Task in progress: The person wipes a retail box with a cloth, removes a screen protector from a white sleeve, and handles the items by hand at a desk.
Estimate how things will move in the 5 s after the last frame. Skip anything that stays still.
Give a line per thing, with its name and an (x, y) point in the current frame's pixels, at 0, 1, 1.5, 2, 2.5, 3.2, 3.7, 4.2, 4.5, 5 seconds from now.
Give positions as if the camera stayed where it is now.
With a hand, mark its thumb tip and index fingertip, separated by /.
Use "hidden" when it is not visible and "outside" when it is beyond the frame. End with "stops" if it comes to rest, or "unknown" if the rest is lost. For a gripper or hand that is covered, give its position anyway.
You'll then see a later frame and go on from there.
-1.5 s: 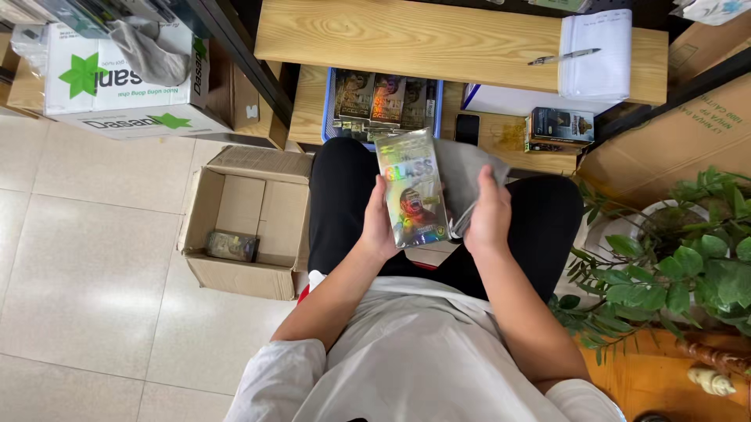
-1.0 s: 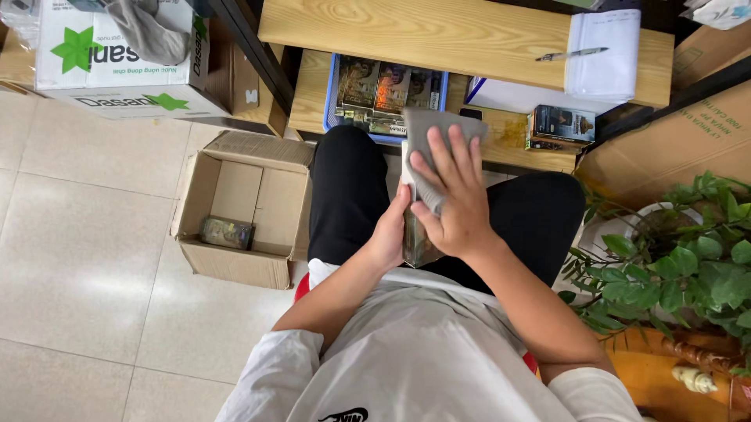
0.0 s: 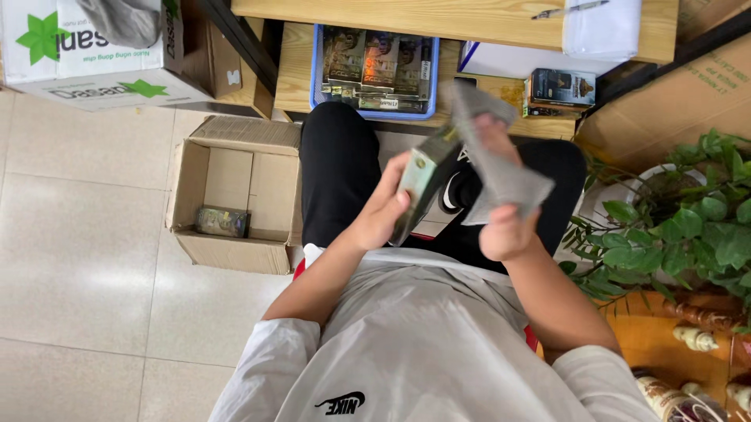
holographic retail box: (425, 182) (426, 198) (402, 170) (370, 133) (394, 160) (423, 182) (411, 139) (392, 155) (430, 201) (392, 144)
grey wiping cloth: (495, 158) (478, 154) (456, 157) (450, 219) (441, 185) (480, 128) (427, 190) (469, 193) (452, 140) (409, 222)
left hand: (406, 193)/(420, 152) (405, 196)/(423, 157) (368, 155)/(402, 146) (325, 121)/(366, 114) (362, 139)/(400, 138) (406, 171)/(409, 133) (383, 147)/(385, 110) (377, 141)/(383, 118) (415, 164)/(409, 131) (370, 131)/(363, 109)
right hand: (505, 191)/(478, 134) (491, 142)/(471, 156) (452, 202)/(439, 136) (477, 204)/(463, 215) (437, 226)/(424, 174) (461, 205)/(452, 134) (406, 249)/(393, 203) (502, 203)/(489, 179) (443, 195)/(428, 133) (415, 273)/(393, 233)

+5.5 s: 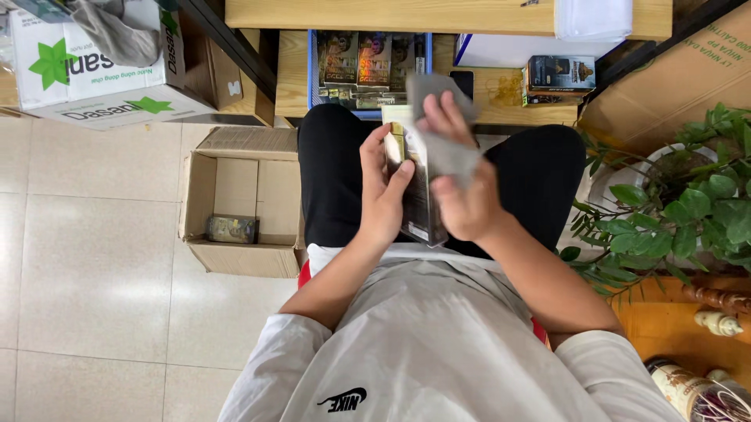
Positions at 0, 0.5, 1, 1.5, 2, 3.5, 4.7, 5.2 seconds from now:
holographic retail box: (414, 176) (378, 125) (384, 138) (405, 203) (371, 122) (347, 121) (376, 159) (384, 151)
grey wiping cloth: (441, 127) (424, 202) (447, 210) (420, 126) (398, 204) (452, 190) (429, 177) (477, 166)
left hand: (408, 164)/(385, 127) (362, 126)/(338, 98) (367, 141)/(350, 96) (391, 158)/(388, 118) (338, 118)/(330, 83) (303, 111)/(347, 90) (348, 141)/(389, 137) (340, 137)/(381, 134)
right hand: (440, 185)/(419, 120) (426, 245)/(410, 198) (469, 212)/(450, 195) (397, 191)/(382, 133) (396, 255)/(372, 218) (502, 198)/(474, 173) (407, 216)/(407, 169) (456, 178)/(474, 168)

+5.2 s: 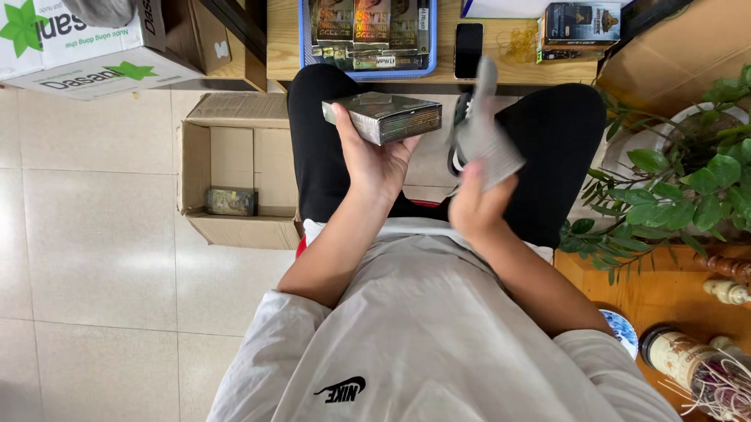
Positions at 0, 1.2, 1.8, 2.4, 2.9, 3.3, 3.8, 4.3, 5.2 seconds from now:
holographic retail box: (381, 116) (407, 126) (391, 94) (349, 93) (362, 113) (366, 109) (371, 114) (358, 87) (381, 98)
grey wiping cloth: (485, 131) (512, 103) (411, 160) (493, 150) (413, 154) (420, 153) (439, 147) (489, 107) outside
left hand: (332, 101)/(379, 96) (383, 114)/(427, 108) (350, 113)/(409, 99) (296, 83)/(362, 54) (334, 89)/(388, 94) (352, 99)/(403, 99) (314, 92)/(370, 91) (316, 75)/(367, 55) (348, 79)/(394, 66)
right hand: (461, 146)/(481, 134) (513, 151)/(522, 145) (392, 227)/(374, 183) (496, 188)/(526, 158) (426, 216)/(394, 171) (405, 223)/(377, 179) (446, 176)/(432, 145) (511, 76)/(491, 82) outside

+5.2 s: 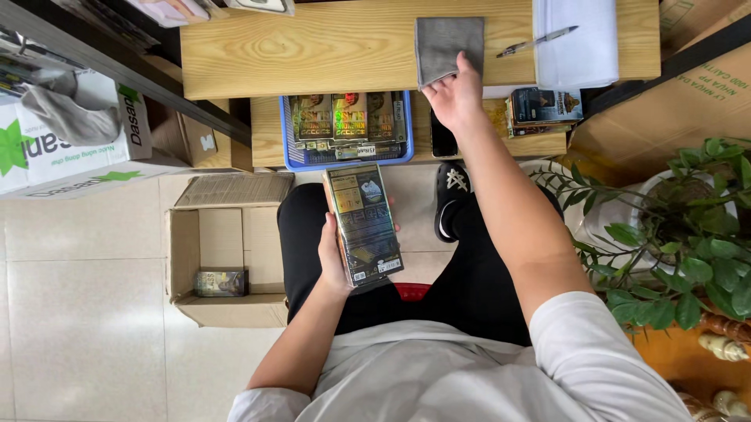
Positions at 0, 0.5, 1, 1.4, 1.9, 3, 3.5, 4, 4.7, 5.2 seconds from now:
holographic retail box: (363, 224) (366, 224) (401, 112) (365, 81) (372, 90) (365, 99) (355, 96) (345, 93) (346, 94) (355, 83)
left hand: (329, 213)/(373, 189) (333, 214)/(376, 188) (355, 101)/(414, 80) (320, 68)/(368, 55) (330, 64)/(373, 70) (321, 75)/(359, 73) (314, 66)/(340, 70) (298, 83)/(336, 68) (338, 106)/(325, 78) (363, 140)/(340, 87)
right hand: (462, 54)/(438, 60) (443, 67)/(452, 51) (455, 49)/(459, 34) (421, 122)/(427, 99) (393, 127)/(408, 111) (397, 127)/(406, 139) (379, 145)/(384, 120) (381, 144)/(381, 111) (421, 104)/(419, 94) (418, 104)/(407, 109)

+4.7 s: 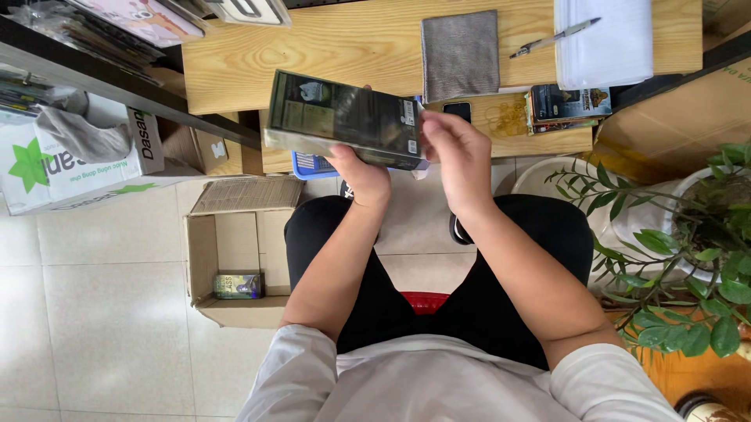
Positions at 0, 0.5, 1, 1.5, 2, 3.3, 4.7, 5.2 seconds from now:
holographic retail box: (346, 118) (357, 104) (264, 100) (301, 72) (263, 58) (262, 68) stops
stack of white sleeves: hidden (426, 137) (433, 110) (470, 83) (449, 96) (354, 55) (314, 66) (309, 63)
left hand: (339, 132)/(325, 100) (367, 164)/(340, 109) (214, 80)/(241, 80) (285, 69)/(273, 71) (302, 77)/(256, 50) (386, 64)/(360, 34) (319, 96)/(313, 109) (307, 93)/(310, 109)
right hand: (427, 124)/(424, 113) (425, 118)/(415, 124) (477, 97)/(484, 91) (516, 79)/(522, 75) (490, 79)/(495, 75) (431, 105)/(429, 89) (392, 130)/(388, 132) (432, 93)/(441, 62)

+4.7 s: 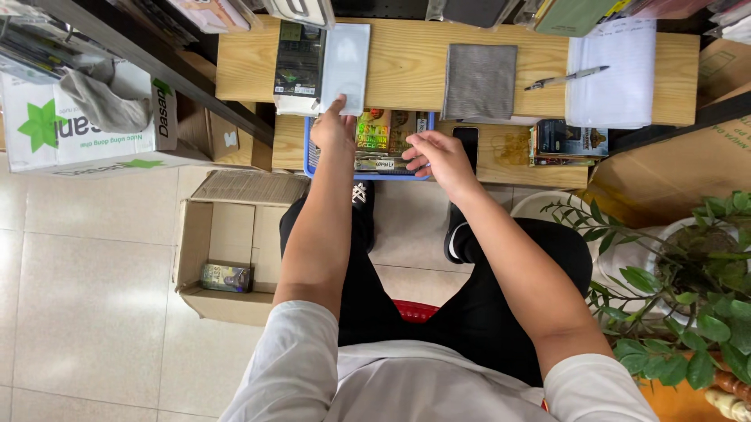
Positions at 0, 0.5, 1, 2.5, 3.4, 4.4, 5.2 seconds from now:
single white sleeve: hidden hidden (347, 79) (422, 125) (464, 190) (470, 201) (463, 206)
black screen protector: hidden hidden hidden (425, 60) (495, 144) (516, 136) (495, 152)
left hand: (344, 98)/(336, 109) (333, 93)/(333, 109) (346, 111)/(344, 120) (399, 89)/(464, 111) (466, 155)/(492, 168) (469, 186)/(503, 179) (456, 151)/(511, 167)
right hand: (412, 137)/(407, 139) (453, 110)/(464, 83) (462, 99)/(475, 73) (428, 164)/(423, 161) (498, 133)/(498, 136) (557, 110)/(506, 102) (548, 84)/(499, 91)

